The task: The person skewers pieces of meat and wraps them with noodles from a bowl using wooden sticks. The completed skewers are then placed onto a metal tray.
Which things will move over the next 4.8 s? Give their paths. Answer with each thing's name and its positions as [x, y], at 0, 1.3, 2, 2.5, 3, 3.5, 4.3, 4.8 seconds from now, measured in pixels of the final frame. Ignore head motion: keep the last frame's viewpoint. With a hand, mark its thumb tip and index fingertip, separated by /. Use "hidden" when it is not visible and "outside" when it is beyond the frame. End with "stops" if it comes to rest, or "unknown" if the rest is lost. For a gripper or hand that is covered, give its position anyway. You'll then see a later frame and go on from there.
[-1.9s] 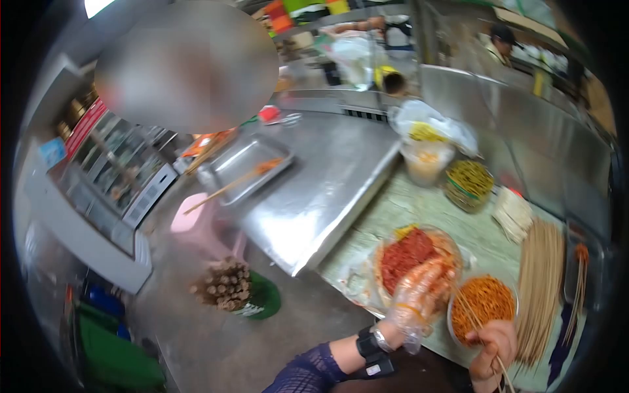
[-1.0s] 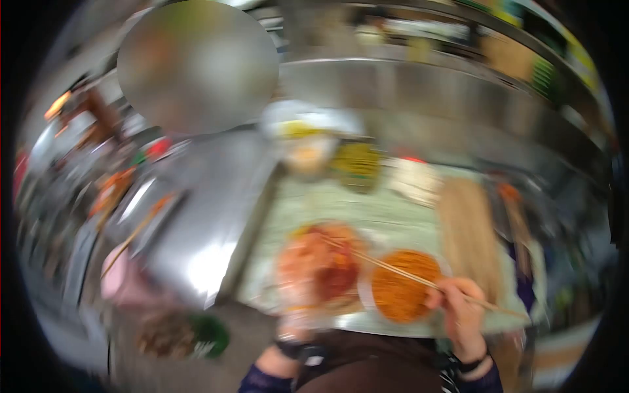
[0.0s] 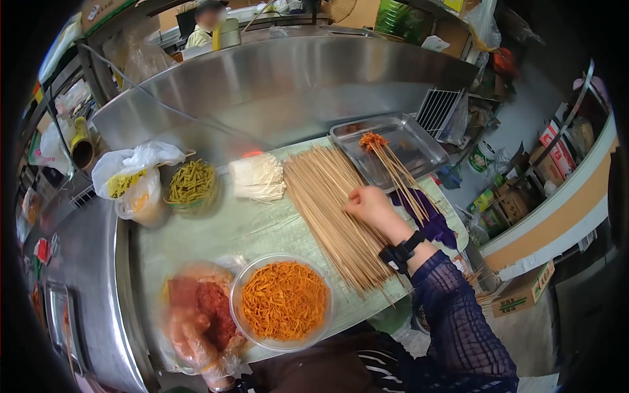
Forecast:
pair of wooden skewers: [348, 209] [332, 239] [346, 293] [365, 286] [368, 288] [391, 275] [427, 274] [407, 256]
slice of red meat: hidden hidden hidden hidden [166, 321] [182, 332] [198, 336] [208, 339]
left hand: [186, 326]/[177, 312] [158, 342]/[150, 328] [167, 335]/[164, 330] [175, 317]/[167, 317] [159, 322]/[161, 318] [163, 318]/[169, 318] [176, 320]/[182, 319] [184, 332]/[183, 321]
right hand: [347, 208]/[353, 200] [331, 243]/[327, 239] [314, 290]/[312, 302] [360, 268]/[351, 282] [365, 268]/[356, 282] [396, 254]/[374, 267] [387, 267]/[370, 280] [408, 231]/[384, 254]

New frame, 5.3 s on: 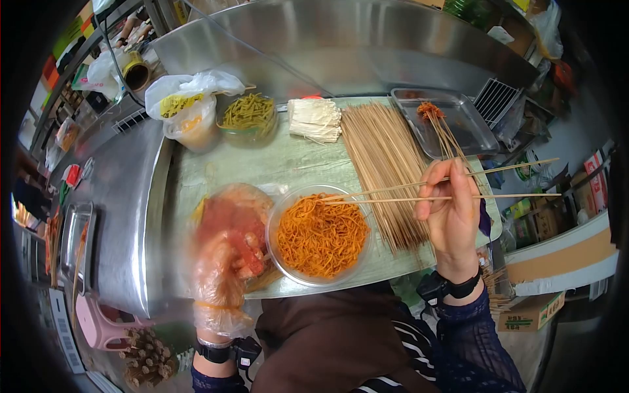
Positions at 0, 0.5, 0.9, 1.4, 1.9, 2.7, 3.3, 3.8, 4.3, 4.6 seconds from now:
pair of wooden skewers: [440, 190] [460, 211] [440, 233] [440, 212] [421, 199] [408, 228] [398, 216] [397, 203] [405, 203] [412, 207]
slice of red meat: [249, 255] [245, 253] [245, 260] [256, 261] [285, 248] [283, 250] [289, 252] stops
left hand: [217, 253]/[220, 240] [219, 247]/[221, 233] [225, 252]/[224, 237] [234, 257]/[235, 240] [240, 237]/[271, 230] [267, 252]/[265, 234] [275, 255]/[270, 238] [281, 259]/[276, 247] [277, 250]/[273, 228] [266, 246]/[271, 228]
right hand: [462, 162]/[434, 180] [450, 190]/[425, 214] [414, 214]/[391, 229] [445, 186]/[417, 207] [459, 168]/[423, 190] [408, 206]/[376, 228] [415, 187]/[388, 210] [412, 172]/[389, 195] [410, 175]/[387, 201] [411, 181]/[385, 208]

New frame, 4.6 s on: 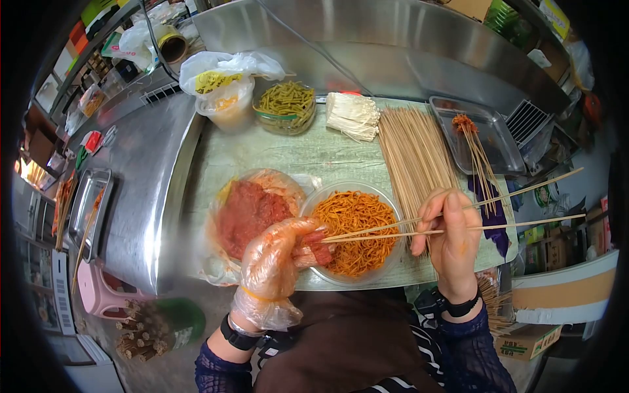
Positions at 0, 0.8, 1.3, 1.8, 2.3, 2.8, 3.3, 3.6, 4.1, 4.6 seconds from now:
pair of wooden skewers: [454, 219] [435, 217] [413, 287] [403, 309] [380, 323] [502, 170] [502, 170] hidden hidden hidden
slice of red meat: [317, 247] [299, 230] [287, 223] [279, 224] [280, 226] [479, 119] [479, 119] hidden hidden hidden
left hand: [302, 239]/[308, 221] [274, 229]/[288, 214] [259, 222]/[269, 200] [260, 225]/[265, 203] [256, 227]/[259, 210] [220, 226]/[206, 209] [242, 227]/[235, 212] [240, 229]/[232, 216] [239, 229]/[236, 216] [241, 231]/[237, 216]
right hand: [458, 194]/[429, 217] [469, 193]/[437, 211] [416, 292]/[385, 278] [373, 317]/[359, 287] [310, 278]/[304, 267] [498, 187]/[486, 176] [481, 162]/[473, 157] [487, 197]/[502, 172] [447, 179]/[448, 176] [429, 177]/[431, 182]

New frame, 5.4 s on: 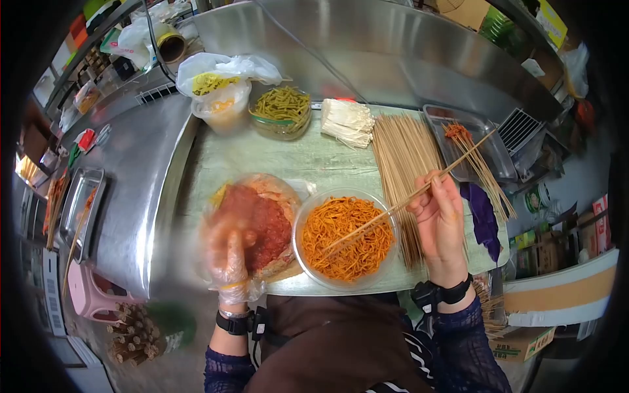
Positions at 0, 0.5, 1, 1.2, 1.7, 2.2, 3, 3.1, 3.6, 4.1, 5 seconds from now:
pair of wooden skewers: [417, 194] [429, 212] [434, 242] [439, 242] [449, 247] [460, 251] [466, 246] [465, 247] [494, 239] [502, 221] [487, 230]
slice of red meat: hidden hidden hidden hidden [218, 220] [244, 233] [244, 235] [249, 237] [251, 241] [260, 239] [308, 243]
left hand: [233, 233]/[229, 221] [188, 231]/[184, 217] [201, 237]/[201, 233] [219, 235]/[215, 229] [219, 219]/[219, 219] [232, 230]/[243, 222] [241, 231]/[247, 223] [242, 231]/[248, 223] [239, 227]/[241, 224] [249, 232]/[249, 222] [280, 231]/[306, 227]
right hand: [439, 179]/[431, 177] [402, 225]/[398, 217] [430, 217]/[415, 233] [446, 217]/[428, 230] [452, 224]/[436, 237] [460, 230]/[444, 240] [475, 226]/[457, 236] [474, 226]/[457, 236] [491, 218]/[468, 226] [465, 198]/[443, 214] [484, 203]/[446, 223]

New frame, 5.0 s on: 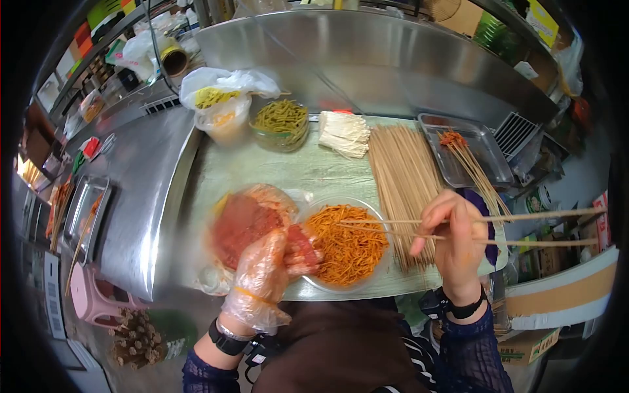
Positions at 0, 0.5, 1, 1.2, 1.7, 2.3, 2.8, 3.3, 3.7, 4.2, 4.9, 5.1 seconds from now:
pair of wooden skewers: [470, 230] [409, 284] [439, 249] [469, 232] [485, 225] [450, 240] [443, 241] [438, 228] [427, 227] [435, 235] [422, 233] [423, 229]
slice of red meat: [303, 247] [305, 246] [306, 254] [308, 253] [314, 249] [318, 252] [315, 254] [310, 255] [317, 256] [318, 252] [315, 259] [314, 259]
left hand: [276, 234]/[301, 232] [283, 237]/[306, 233] [303, 257]/[304, 246] [304, 255]/[308, 244] [312, 251]/[314, 241] [302, 245]/[314, 240] [313, 257]/[314, 244] [305, 254]/[308, 242] [307, 257]/[311, 242] [316, 260]/[313, 243] [312, 261]/[314, 246] [310, 260]/[314, 247]
right hand: [464, 203]/[430, 225] [406, 285]/[382, 281] [427, 229]/[398, 250] [467, 210]/[438, 225] [461, 202]/[437, 218] [439, 220]/[410, 242] [437, 219]/[410, 240] [429, 211]/[404, 229] [428, 205]/[404, 226] [428, 215]/[402, 235] [425, 209]/[401, 229] [433, 204]/[410, 222]

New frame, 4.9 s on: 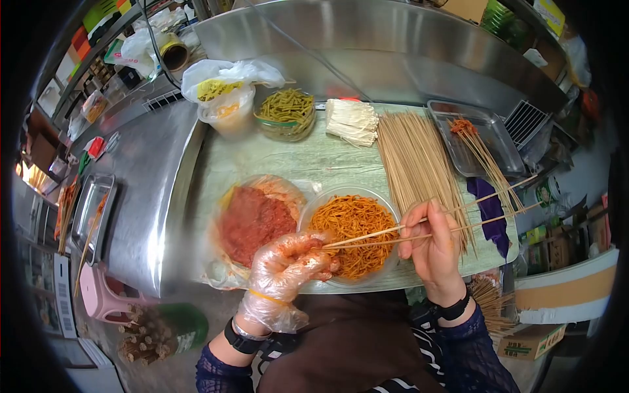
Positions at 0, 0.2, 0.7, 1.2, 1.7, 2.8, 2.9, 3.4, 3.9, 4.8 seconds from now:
pair of wooden skewers: [434, 226] [436, 222] [448, 209] [470, 230] [473, 223] [405, 310] [401, 311] [373, 319] [383, 316] [492, 171]
slice of red meat: [322, 253] [322, 253] [329, 249] [330, 247] [330, 251] [286, 218] [282, 219] [271, 229] [260, 236] [461, 125]
left hand: [320, 257]/[321, 240] [317, 255]/[322, 241] [331, 249]/[337, 232] [327, 242]/[331, 228] [313, 240]/[327, 235] [265, 220]/[271, 202] [264, 222]/[269, 204] [252, 229]/[259, 213] [262, 230]/[262, 214] [240, 223]/[231, 207]
right hand: [437, 201]/[412, 222] [445, 195]/[422, 214] [448, 184]/[424, 208] [450, 209]/[426, 229] [429, 223]/[417, 232] [344, 288]/[342, 278] [337, 285]/[333, 276] [309, 283]/[308, 278] [311, 280]/[306, 265] [497, 164]/[489, 162]

